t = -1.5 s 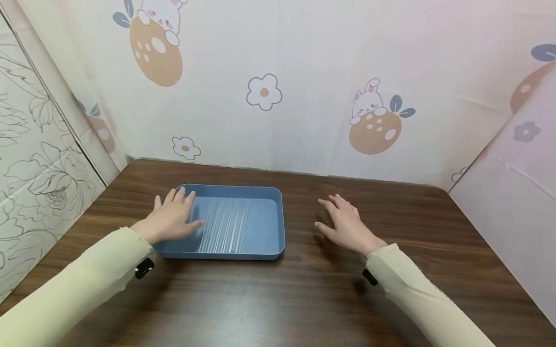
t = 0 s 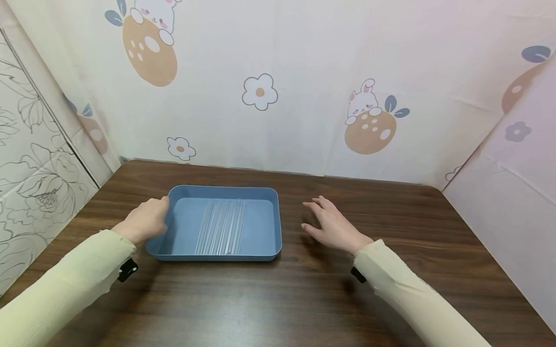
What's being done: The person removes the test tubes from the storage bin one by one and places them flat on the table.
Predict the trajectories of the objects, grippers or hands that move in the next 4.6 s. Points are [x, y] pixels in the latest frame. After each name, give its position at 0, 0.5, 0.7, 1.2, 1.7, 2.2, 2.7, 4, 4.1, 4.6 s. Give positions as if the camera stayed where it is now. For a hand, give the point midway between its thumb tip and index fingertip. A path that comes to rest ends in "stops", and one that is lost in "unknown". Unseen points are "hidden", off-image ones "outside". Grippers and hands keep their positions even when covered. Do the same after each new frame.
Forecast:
clear test tube: [241, 228] [241, 228] [241, 228] [241, 228] [241, 228] [241, 228] [241, 226] [253, 225] [255, 222] [271, 212]
right hand: [312, 216] [297, 212] [289, 210] [273, 214] [263, 218] [257, 222] [254, 222] [261, 218] [263, 217] [280, 208]

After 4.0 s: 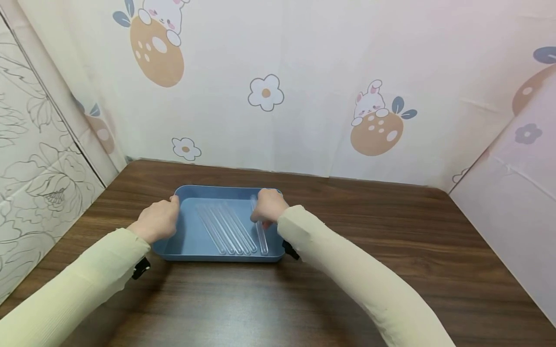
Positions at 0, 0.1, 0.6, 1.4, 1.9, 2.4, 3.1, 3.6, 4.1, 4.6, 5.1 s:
clear test tube: [259, 227] [261, 224] [277, 213] [309, 219] [314, 225] stops
right hand: [267, 219] [268, 218] [286, 209] [318, 215] [323, 216] [324, 214] [297, 196] [268, 206] [253, 218] [253, 227] [259, 221]

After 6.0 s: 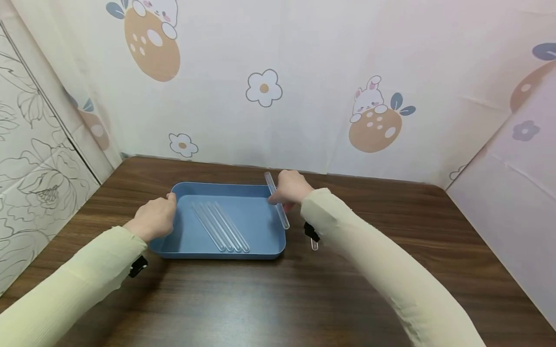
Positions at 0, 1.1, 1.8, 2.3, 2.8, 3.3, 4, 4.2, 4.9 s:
clear test tube: [277, 200] [318, 206] [330, 217] [329, 220] [320, 212] stops
right hand: [284, 202] [325, 209] [337, 219] [337, 221] [335, 212] [312, 204] [277, 206] [266, 208] [244, 219]

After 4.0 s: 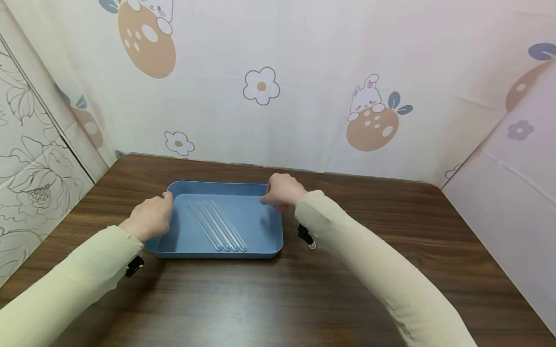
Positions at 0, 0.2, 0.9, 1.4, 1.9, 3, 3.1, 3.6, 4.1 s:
clear test tube: [229, 226] [229, 226] [229, 226] [237, 226] [241, 218] [296, 201] [302, 203] [330, 209] [339, 218]
right hand: [275, 205] [264, 207] [242, 218] [241, 224] [247, 214] [305, 203] [312, 204] [342, 210] [350, 218]

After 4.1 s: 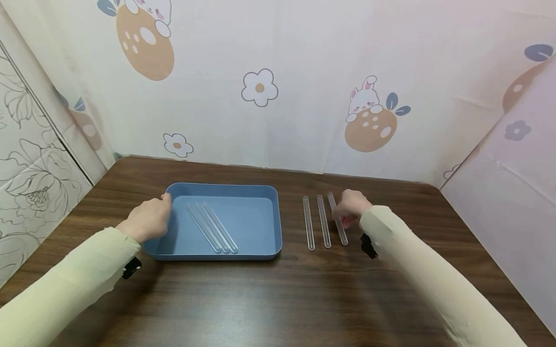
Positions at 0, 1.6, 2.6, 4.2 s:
clear test tube: [220, 227] [220, 227] [220, 227] [260, 204]
right hand: [349, 218] [288, 197] [230, 219] [269, 206]

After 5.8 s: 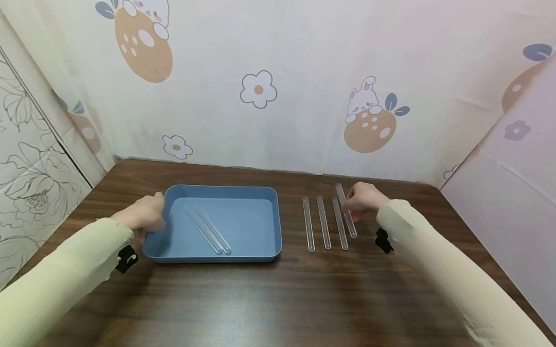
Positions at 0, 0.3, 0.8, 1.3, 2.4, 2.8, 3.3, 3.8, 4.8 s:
clear test tube: [347, 210] [354, 216] [357, 225] [346, 223] stops
clear test tube: [212, 229] [212, 229] [212, 229] [212, 229] [212, 229] [212, 229] [212, 229] [212, 228] [235, 208]
right hand: [355, 210] [362, 217] [365, 227] [368, 221] [282, 200] [255, 205] [226, 216] [219, 225] [242, 207]

